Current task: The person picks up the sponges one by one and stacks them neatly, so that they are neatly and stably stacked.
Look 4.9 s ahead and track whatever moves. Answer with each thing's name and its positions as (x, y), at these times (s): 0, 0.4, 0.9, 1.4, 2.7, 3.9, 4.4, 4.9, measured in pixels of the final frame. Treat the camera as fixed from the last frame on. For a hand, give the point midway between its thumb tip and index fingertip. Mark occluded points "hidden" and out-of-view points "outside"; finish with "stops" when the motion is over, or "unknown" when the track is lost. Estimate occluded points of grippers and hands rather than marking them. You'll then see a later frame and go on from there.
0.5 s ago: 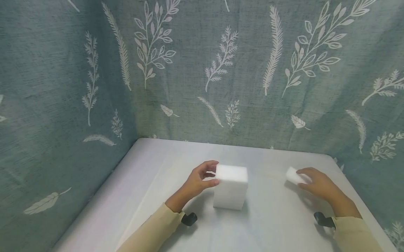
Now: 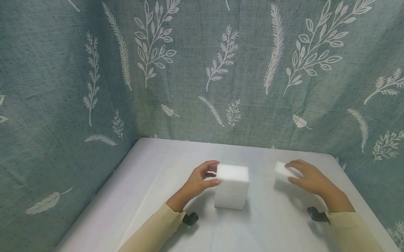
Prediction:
white rectangular sponge: (287, 171) (276, 167) (269, 163) (263, 162) (239, 166) (233, 168) stops
right hand: (280, 171) (269, 167) (261, 164) (255, 164) (232, 168) (226, 170) stops

